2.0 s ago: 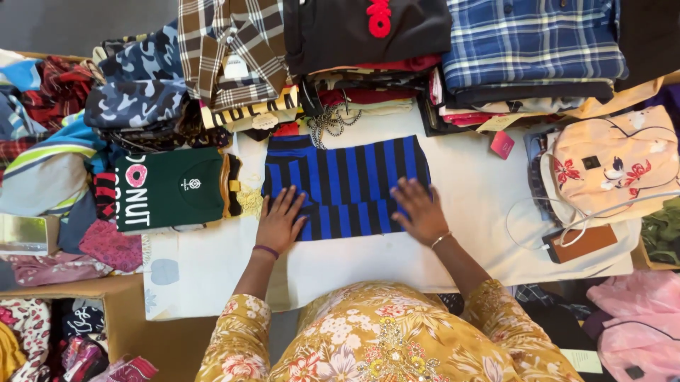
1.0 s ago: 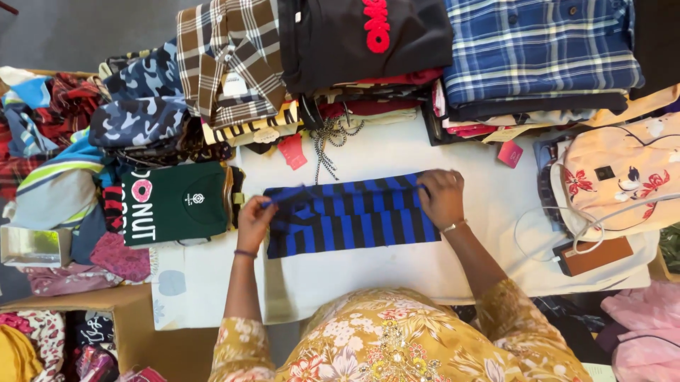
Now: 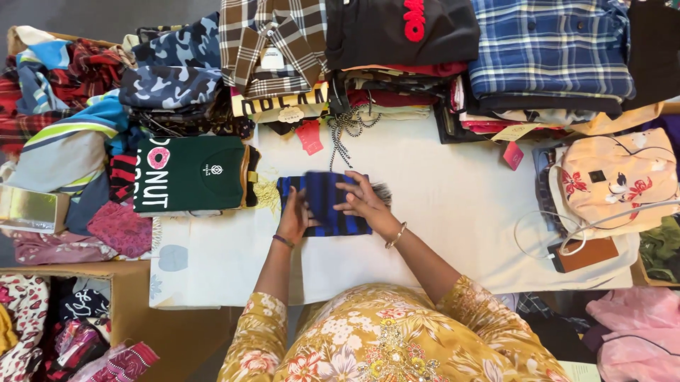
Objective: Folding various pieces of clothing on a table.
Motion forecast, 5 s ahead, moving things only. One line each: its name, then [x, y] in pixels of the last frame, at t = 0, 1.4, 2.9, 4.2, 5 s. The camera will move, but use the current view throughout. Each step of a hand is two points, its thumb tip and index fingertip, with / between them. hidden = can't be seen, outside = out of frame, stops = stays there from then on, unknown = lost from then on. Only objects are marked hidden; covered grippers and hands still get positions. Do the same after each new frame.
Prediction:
blue and black striped shirt: [327, 203] [341, 205] [192, 163] [182, 165] [182, 165]
navy T-shirt with white lettering: [83, 302] [83, 302] [83, 302] [81, 294] outside
left hand: [297, 190]/[314, 186] [336, 195]/[343, 187] [153, 158]/[154, 151] [126, 277]/[125, 292] outside
right hand: [351, 196]/[350, 177] [394, 197]/[371, 199] [242, 145]/[242, 133] [391, 249]/[386, 228] [387, 247]/[383, 225]

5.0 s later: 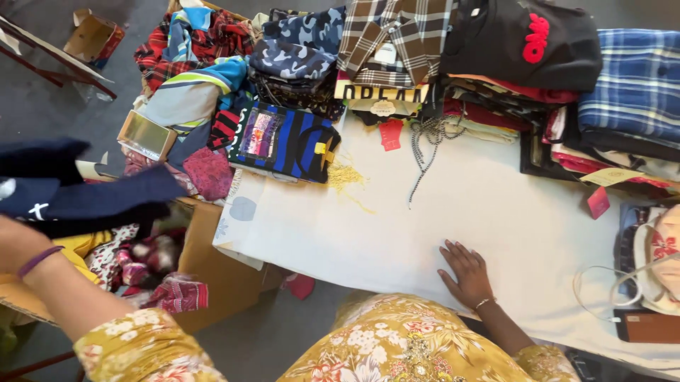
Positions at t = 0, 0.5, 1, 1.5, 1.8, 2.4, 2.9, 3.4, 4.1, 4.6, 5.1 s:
navy T-shirt with white lettering: [74, 193] [138, 225] [407, 232] [455, 231] [512, 240] [473, 253] [447, 141] [429, 199] [416, 234] [423, 238] [421, 239]
left hand: [11, 210]/[10, 214] [273, 166]/[261, 178] [344, 197]/[329, 184] [433, 239]/[435, 219] [395, 222]/[392, 217] [293, 220]/[306, 211] [297, 105]/[298, 97] [324, 243]/[328, 237] [337, 181]/[334, 174] [362, 142]/[349, 131] [362, 149]/[351, 130]
right hand: [441, 271]/[442, 249] [430, 259]/[431, 243] [457, 225]/[446, 221] [530, 221]/[526, 221] outside outside [671, 184]/[657, 173] [559, 269]/[552, 268] [518, 252]/[518, 247] [525, 193]/[533, 196] [522, 200]/[534, 192]

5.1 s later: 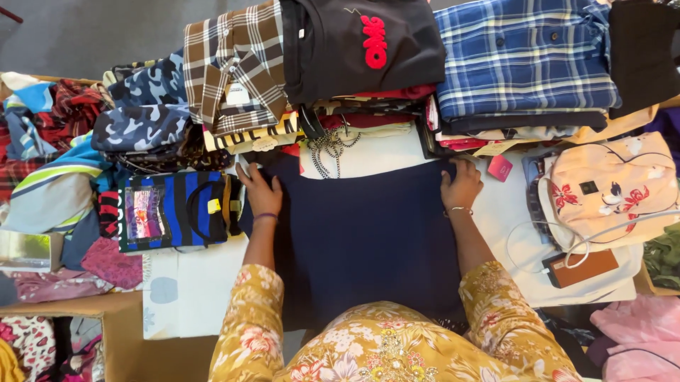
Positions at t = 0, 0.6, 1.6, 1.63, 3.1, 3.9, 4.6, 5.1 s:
navy T-shirt with white lettering: [363, 244] [356, 234] [352, 240] [352, 240] [348, 219] stops
left hand: [276, 178]/[257, 163] [274, 262]/[258, 242] [262, 320]/[256, 301] [258, 315]/[251, 293] outside outside [275, 257]/[257, 239] [270, 216]/[267, 198]
right hand: [442, 174]/[448, 164] [433, 234]/[445, 211] [474, 293]/[464, 284] [477, 295]/[465, 285] [449, 249]/[461, 232] [455, 251]/[470, 233] [403, 251]/[411, 225] [423, 250]/[431, 226]

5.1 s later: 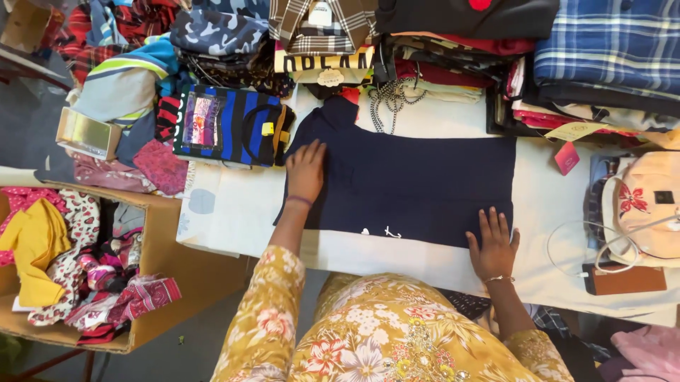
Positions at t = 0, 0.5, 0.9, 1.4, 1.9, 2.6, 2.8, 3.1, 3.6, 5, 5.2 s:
navy T-shirt with white lettering: [398, 185] [398, 185] [402, 183] [401, 183] [401, 183] [403, 189] [400, 188] [395, 191] [385, 197] [395, 200] [397, 203]
left hand: [320, 164]/[321, 145] [330, 172]/[328, 161] [323, 183]/[323, 178] [343, 201]/[341, 186] [314, 168]/[307, 154] [319, 118]/[305, 111] [313, 120]/[311, 121] [298, 152]/[297, 144] [297, 188]/[290, 185] [344, 186]/[324, 156] [343, 186]/[324, 156]
right hand: [468, 233]/[482, 210] [468, 233]/[482, 211] [469, 232]/[483, 211] [448, 225]/[458, 205] [464, 213]/[471, 198] [494, 160]/[495, 139] [492, 158]/[491, 149] [496, 178]/[498, 174] [481, 217]/[481, 207] [479, 201]/[506, 183] [489, 204]/[524, 202]

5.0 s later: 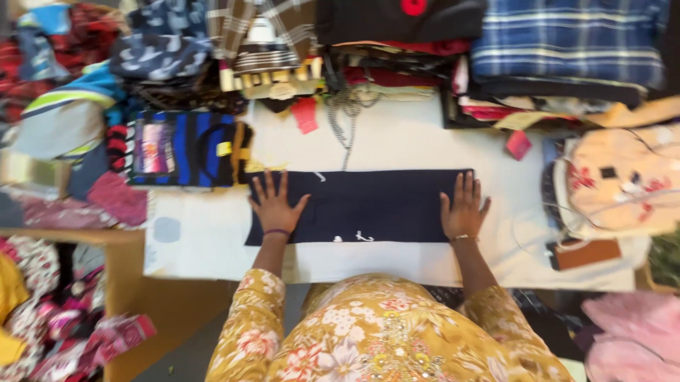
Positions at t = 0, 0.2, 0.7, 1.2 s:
navy T-shirt with white lettering: [361, 206] [363, 208] [325, 210] [315, 208]
left hand: [309, 198]/[285, 171] [308, 198]/[286, 172] [328, 193]/[352, 185] [278, 205]/[278, 196]
right hand: [440, 196]/[461, 176] [448, 197]/[480, 191] [391, 203]/[395, 182] [390, 204]/[388, 192]

